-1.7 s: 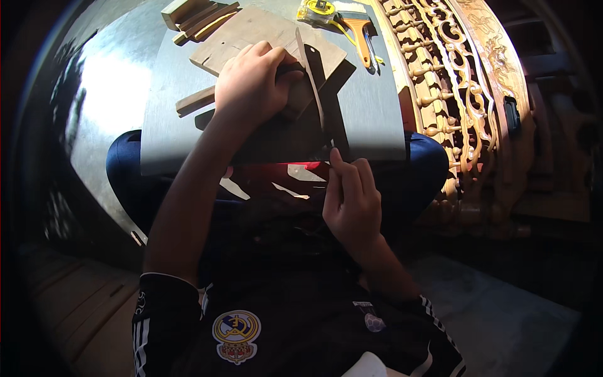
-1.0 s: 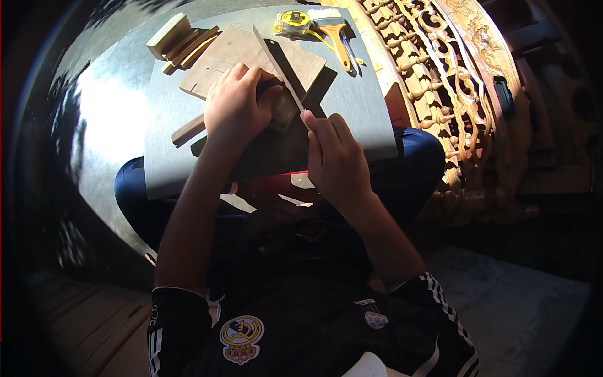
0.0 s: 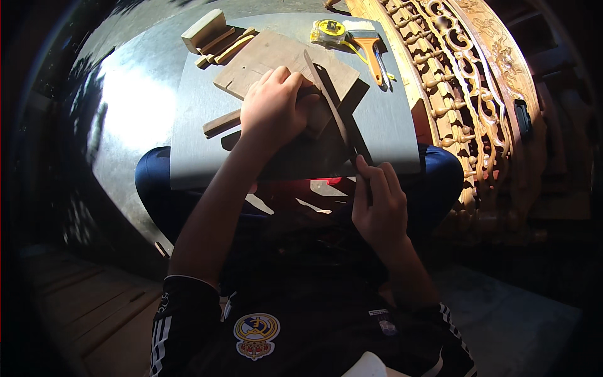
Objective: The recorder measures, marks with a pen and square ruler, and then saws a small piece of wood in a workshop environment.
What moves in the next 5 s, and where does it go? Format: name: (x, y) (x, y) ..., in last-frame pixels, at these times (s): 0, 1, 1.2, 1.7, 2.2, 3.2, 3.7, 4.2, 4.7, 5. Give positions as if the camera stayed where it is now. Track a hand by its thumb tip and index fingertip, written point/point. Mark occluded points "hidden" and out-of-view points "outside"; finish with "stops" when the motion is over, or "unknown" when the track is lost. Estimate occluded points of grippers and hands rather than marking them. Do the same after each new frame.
narrow-bladed hand saw: (343, 132) (338, 133) (339, 130) (342, 146) (343, 131) (330, 110) (349, 132) (344, 142) (333, 120) (336, 128)
right hand: (357, 178)/(357, 157) (352, 182)/(351, 161) (352, 175)/(351, 152) (355, 196)/(355, 174) (358, 179)/(355, 157) (348, 153)/(346, 132) (366, 174)/(363, 160) (362, 193)/(360, 173) (349, 165)/(348, 144) (356, 175)/(355, 155)

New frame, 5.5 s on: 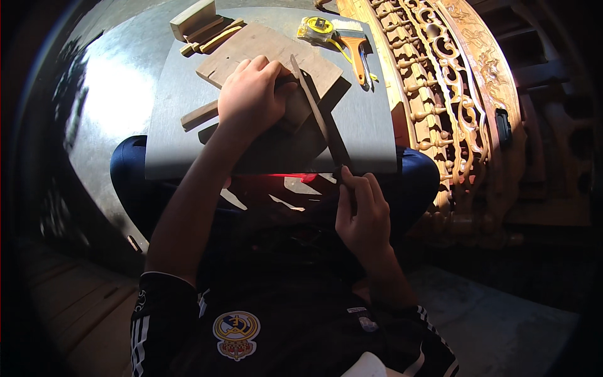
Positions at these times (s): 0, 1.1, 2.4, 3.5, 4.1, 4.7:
narrow-bladed hand saw: (328, 139) (313, 97) (315, 114) (309, 103) (307, 95) (329, 135)
right hand: (343, 185)/(342, 164) (329, 136)/(326, 119) (325, 156)/(325, 135) (324, 151)/(323, 131) (319, 139)/(320, 117) (348, 180)/(346, 164)

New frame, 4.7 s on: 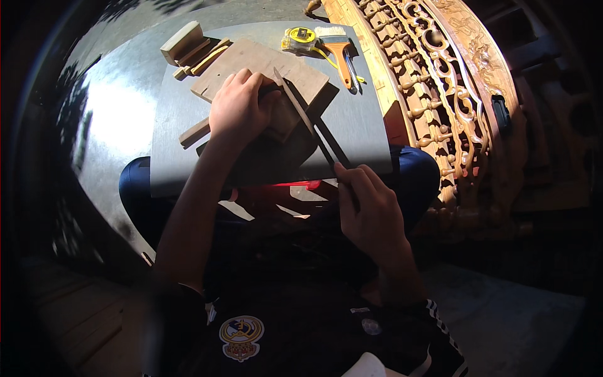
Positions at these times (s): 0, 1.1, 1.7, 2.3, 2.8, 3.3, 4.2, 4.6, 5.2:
narrow-bladed hand saw: (319, 141) (296, 109) (290, 95) (295, 99) (302, 104) (304, 109) (322, 138) (321, 149) (325, 145)
left hand: (275, 96)/(266, 88) (276, 97)/(267, 90) (277, 99)/(270, 89) (280, 98)/(272, 88) (286, 102)/(280, 93) unknown
right hand: (342, 184)/(338, 168) (310, 149)/(310, 127) (303, 135)/(302, 114) (308, 135)/(304, 120) (322, 139)/(317, 125) (324, 147)/(320, 131) (336, 177)/(336, 162) (335, 190)/(335, 174) (337, 189)/(337, 170)

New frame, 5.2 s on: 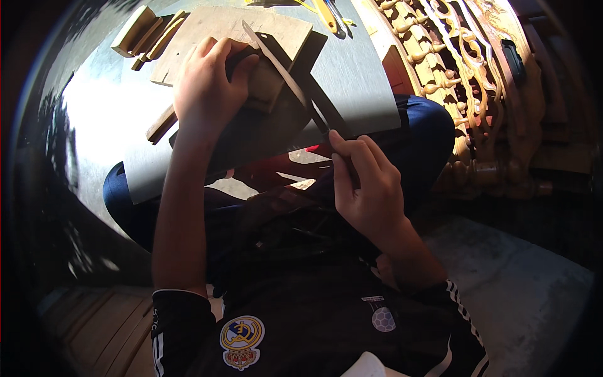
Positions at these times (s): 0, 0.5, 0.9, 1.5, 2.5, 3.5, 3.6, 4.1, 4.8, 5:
narrow-bladed hand saw: (310, 106) (309, 115) (283, 79) (303, 92) (299, 88) (306, 105) (318, 107) (318, 105) (276, 66) (286, 74)
left hand: (252, 60)/(240, 53) (252, 59)/(240, 51) (248, 58)/(236, 50) (255, 58)/(242, 50) (254, 60)/(241, 52) (254, 59)/(244, 50) (251, 59)/(243, 49) (251, 59)/(243, 48) (255, 60)/(246, 50) (265, 68)/(258, 57)
right hand: (333, 157)/(329, 134) (336, 172)/(332, 147) (314, 121)/(308, 103) (333, 139)/(323, 121) (331, 134)/(323, 118) (331, 143)/(326, 128) (346, 156)/(340, 142) (348, 152)/(343, 136) (310, 105)/(300, 87) (315, 114)/(305, 95)

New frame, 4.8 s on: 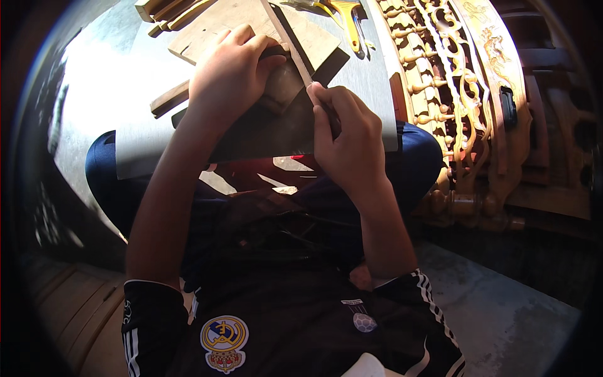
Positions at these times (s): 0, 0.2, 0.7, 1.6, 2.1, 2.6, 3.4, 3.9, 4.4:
narrow-bladed hand saw: (301, 68) (309, 78) (309, 76) (311, 87) (318, 98) (314, 94) (327, 125) (326, 113) (343, 106)
long dark wooden strip: (217, 75) (225, 78) (226, 81) (226, 81) (228, 82) (225, 84) (224, 80) (225, 82) hidden
left hand: (280, 56)/(273, 43) (288, 67)/(283, 54) (291, 72)/(285, 58) (289, 72)/(285, 57) (292, 75)/(286, 59) (291, 73)/(284, 58) (290, 66)/(283, 55) (294, 66)/(286, 52) unknown
right hand: (324, 113)/(320, 95) (327, 123)/(323, 103) (326, 128)/(323, 109) (326, 136)/(327, 116) (330, 153)/(333, 127) (331, 150)/(332, 123) (347, 177)/(346, 160) (343, 167)/(342, 148) (369, 148)/(366, 134)

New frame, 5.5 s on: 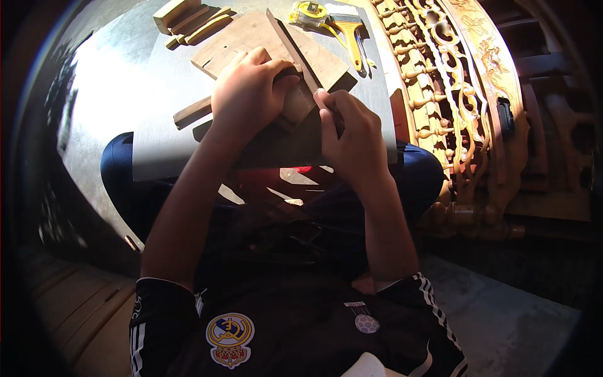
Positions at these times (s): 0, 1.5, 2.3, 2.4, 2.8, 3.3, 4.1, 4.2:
narrow-bladed hand saw: (309, 79) (330, 118) (334, 144) (357, 165) (384, 129) (326, 122) (339, 72) (337, 70)
long dark wooden strip: (235, 91) (234, 90) (235, 88) (236, 88) (247, 102) (236, 102) (208, 81) (207, 84)
left hand: (296, 79)/(291, 66) (292, 75)/(287, 62) (291, 76)/(285, 63) (288, 75)/(281, 63) (288, 90)/(286, 80) (283, 94)/(272, 90) (273, 61)/(234, 72) (272, 68)/(230, 79)
right hand: (330, 114)/(326, 100) (349, 162)/(348, 146) (355, 196)/(356, 176) (386, 223)/(389, 209) (390, 208)/(403, 191) (360, 191)/(358, 173) (359, 79)/(369, 75) (352, 60)/(361, 55)

